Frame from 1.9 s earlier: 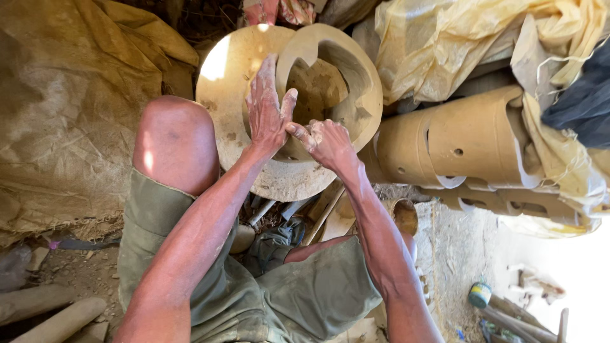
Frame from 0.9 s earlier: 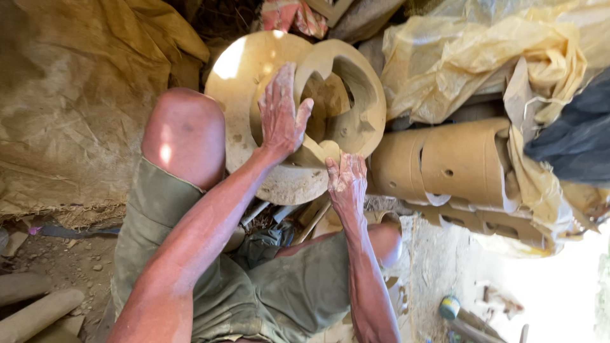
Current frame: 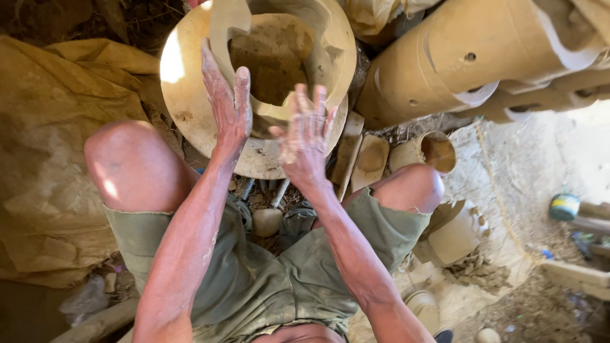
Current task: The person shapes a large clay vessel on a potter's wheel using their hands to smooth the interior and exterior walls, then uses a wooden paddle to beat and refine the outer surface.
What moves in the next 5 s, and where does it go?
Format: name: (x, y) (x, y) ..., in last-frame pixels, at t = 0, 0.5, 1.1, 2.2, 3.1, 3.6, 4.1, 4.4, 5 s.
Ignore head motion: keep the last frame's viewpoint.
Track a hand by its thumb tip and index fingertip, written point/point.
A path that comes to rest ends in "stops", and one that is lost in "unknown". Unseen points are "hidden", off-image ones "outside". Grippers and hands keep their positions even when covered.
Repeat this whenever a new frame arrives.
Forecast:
left hand: (245, 71)/(202, 42) (229, 69)/(199, 49) (215, 56)/(182, 40) (243, 63)/(205, 35) (228, 59)/(209, 37) (229, 47)/(210, 30) (228, 65)/(209, 36) (221, 47)/(212, 19) (233, 53)/(206, 27)
right hand: (276, 124)/(297, 91) (307, 114)/(307, 89) (328, 113)/(328, 86) (275, 121)/(279, 97) (280, 116)/(272, 108) (301, 121)/(310, 108) (249, 101)/(279, 113) (244, 118)/(282, 118) (286, 112)/(298, 117)

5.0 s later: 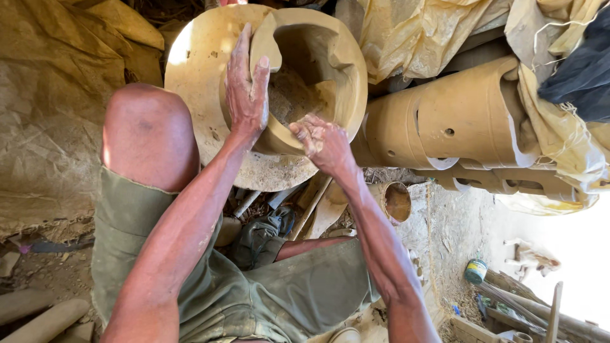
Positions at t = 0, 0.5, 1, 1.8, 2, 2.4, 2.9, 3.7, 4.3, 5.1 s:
clay stove vessel: (303, 81) (310, 83) (298, 80) (300, 85) (297, 81) (303, 84) (310, 84) (296, 90) stops
left hand: (266, 62)/(244, 28) (263, 60)/(226, 23) (271, 61)/(239, 25) (272, 61)/(240, 25) (272, 58)/(243, 23) (271, 61)/(242, 29) (274, 58)/(246, 25) (275, 55)/(242, 28) (270, 56)/(245, 32) (274, 60)/(249, 32)
right hand: (295, 131)/(299, 137) (292, 132)/(286, 133) (300, 138)/(320, 127) (283, 132)/(278, 128) (281, 129)/(285, 125) (275, 127)/(286, 124) (276, 126)/(302, 138) (295, 141)/(315, 132) (290, 153)/(304, 148) (355, 98)/(364, 80)

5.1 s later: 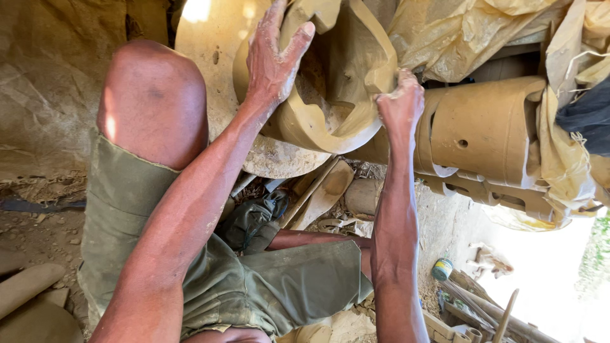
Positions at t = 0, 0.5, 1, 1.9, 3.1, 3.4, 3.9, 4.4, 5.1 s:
clay stove vessel: (324, 74) (326, 78) (332, 76) (340, 76) (328, 75) (330, 79) (324, 80) (329, 81) (298, 80)
left hand: (310, 37)/outside (312, 34)/(294, 10) (307, 22)/outside (300, 53)/outside (305, 36)/outside (297, 32)/outside (286, 6)/outside outside outside
right hand: (380, 92)/(393, 73) (379, 91)/(411, 54) (371, 113)/(399, 80) (380, 67)/(413, 42) (372, 63)/(392, 22) (384, 117)/(370, 99) (373, 139)/(358, 116) (381, 146)/(365, 119) (368, 104)/(346, 93)

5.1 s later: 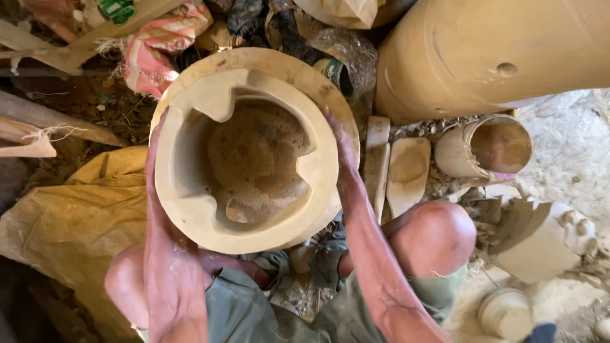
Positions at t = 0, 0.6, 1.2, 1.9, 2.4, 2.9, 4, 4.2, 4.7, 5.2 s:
clay stove vessel: (246, 160) outside outside outside outside hidden hidden hidden hidden hidden
left hand: (130, 91)/(156, 81) (331, 214)/(323, 218) (375, 337)/(348, 336) outside unknown
right hand: (335, 110)/(316, 106) (499, 293)/(415, 266) outside outside outside outside unknown

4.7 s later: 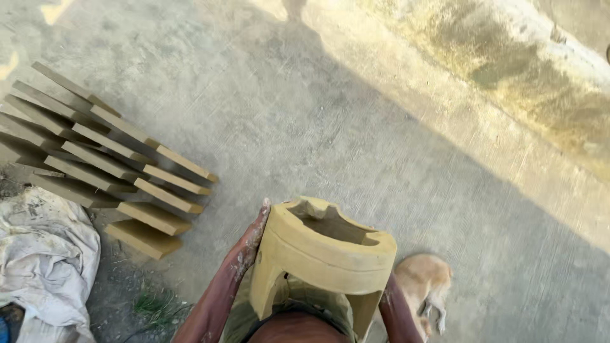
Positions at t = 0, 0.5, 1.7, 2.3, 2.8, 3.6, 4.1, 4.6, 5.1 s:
clay stove vessel: (324, 257) (281, 103) outside outside outside outside outside outside outside
left hand: (268, 204)/(289, 215) (215, 6)/(242, 32) outside outside outside outside outside outside outside
right hand: (376, 241)/(357, 241) (322, 57)/(309, 66) outside outside outside outside outside outside outside

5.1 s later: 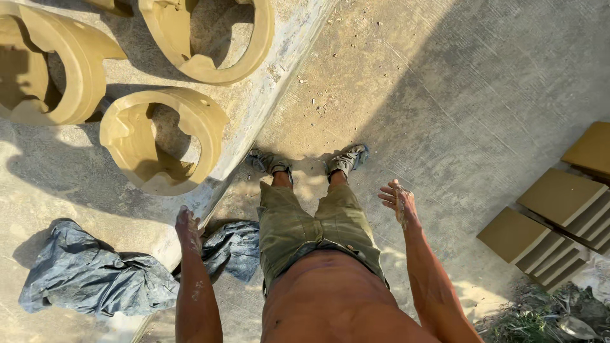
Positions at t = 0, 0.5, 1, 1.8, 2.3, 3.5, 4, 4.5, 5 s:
left hand: (183, 202)/(184, 202) (358, 158)/(346, 153) (515, 77)/(498, 80) outside outside outside outside outside outside
right hand: (394, 180)/(387, 182) (492, 185)/(477, 184) (572, 167)/(547, 170) outside outside outside outside outside outside

